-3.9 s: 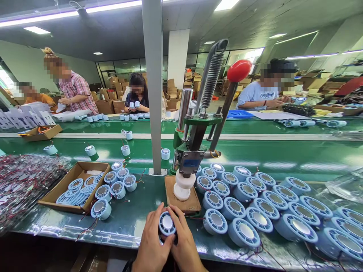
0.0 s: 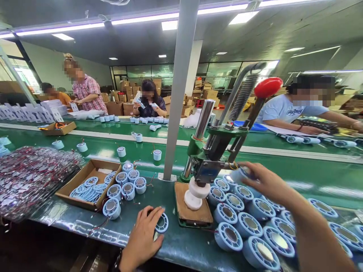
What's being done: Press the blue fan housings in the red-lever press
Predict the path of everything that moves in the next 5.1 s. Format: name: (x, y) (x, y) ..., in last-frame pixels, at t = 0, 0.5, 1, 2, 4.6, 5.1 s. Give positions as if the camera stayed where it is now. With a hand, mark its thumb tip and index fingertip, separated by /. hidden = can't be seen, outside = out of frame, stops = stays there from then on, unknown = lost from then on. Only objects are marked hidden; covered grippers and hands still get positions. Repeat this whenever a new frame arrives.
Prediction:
blue fan housing: (242, 174) (181, 237) (174, 232) (182, 198) hidden hidden
blue slotted ring cover: (161, 223) (159, 214) (173, 227) (183, 194) hidden hidden
left hand: (159, 237)/(165, 210) (159, 226)/(158, 201) (169, 241)/(175, 210) (189, 204)/(187, 188) (157, 227)/(161, 210) (159, 230)/(159, 202)
right hand: (232, 172)/(235, 168) (195, 260)/(172, 246) (178, 239)/(177, 215) (281, 71)/(275, 59) unknown

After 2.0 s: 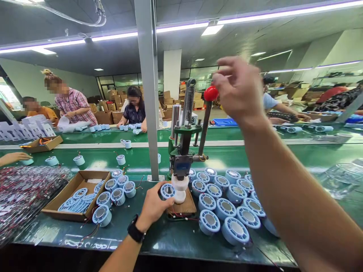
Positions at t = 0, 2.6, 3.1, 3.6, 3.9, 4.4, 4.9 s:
blue fan housing: hidden hidden hidden (208, 157) (199, 239) (167, 226) (161, 229)
blue slotted ring cover: hidden (148, 219) (149, 215) (150, 219) (150, 221) (144, 212) (160, 226)
left hand: (173, 199)/(171, 185) (148, 227)/(152, 210) (149, 229)/(149, 202) (151, 230)/(151, 199) (149, 233)/(156, 207) (147, 221)/(143, 199) (157, 240)/(161, 207)

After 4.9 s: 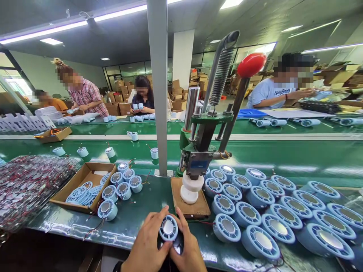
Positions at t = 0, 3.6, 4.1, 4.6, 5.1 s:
blue fan housing: hidden (157, 188) (157, 188) (157, 188) (159, 219)
blue slotted ring cover: hidden (98, 166) (149, 215) (148, 217) (144, 228)
left hand: (165, 243)/(169, 206) (100, 170)/(99, 172) (145, 229)/(147, 226) (148, 226)/(148, 211) (144, 233)/(136, 208)

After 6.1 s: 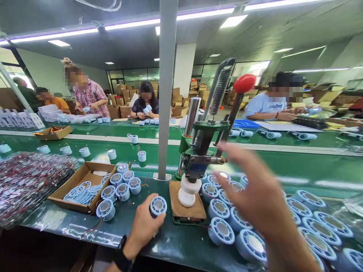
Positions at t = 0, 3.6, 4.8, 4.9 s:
blue fan housing: (158, 208) (163, 184) stops
blue slotted ring cover: (158, 205) (163, 180) stops
blue fan housing: hidden (180, 244) (169, 233) (170, 233)
blue slotted ring cover: hidden (152, 234) (169, 229) (169, 229)
left hand: (163, 215)/(160, 198) (140, 233)/(154, 227) (164, 241)/(164, 209) (164, 242)/(164, 208)
right hand: (212, 169)/(210, 145) (198, 261)/(180, 261) (168, 238)/(177, 217) (169, 238)/(177, 216)

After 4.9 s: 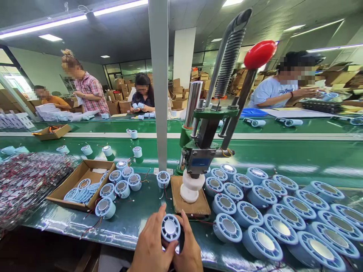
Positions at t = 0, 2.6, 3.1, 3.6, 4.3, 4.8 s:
blue fan housing: (171, 231) (142, 197) (143, 188) stops
blue slotted ring cover: (170, 227) (152, 186) stops
blue fan housing: (134, 182) (134, 182) (134, 178) (165, 228) (166, 235) (164, 232)
blue slotted ring cover: hidden hidden hidden (147, 222) (165, 230) (164, 228)
left hand: (166, 239)/(165, 205) (152, 201)/(146, 182) (94, 183)/(90, 184) (138, 221)/(142, 211) (163, 244)/(165, 210) (165, 242)/(163, 214)
right hand: (171, 234)/(179, 213) (153, 160)/(147, 150) (134, 182)/(130, 168) (164, 236)/(159, 220) (161, 235)/(174, 216) (181, 233)/(173, 208)

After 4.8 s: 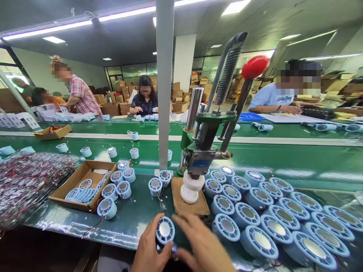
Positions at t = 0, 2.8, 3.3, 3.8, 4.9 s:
blue fan housing: (165, 233) (155, 187) stops
blue slotted ring cover: (165, 229) (155, 183) stops
blue fan housing: hidden hidden (182, 237) (168, 233) (166, 232)
blue slotted ring cover: hidden hidden (149, 224) (160, 231) (166, 229)
left hand: (166, 242)/(164, 215) (92, 173)/(91, 176) (147, 222)/(161, 224) (156, 239)/(157, 207) (165, 240)/(161, 209)

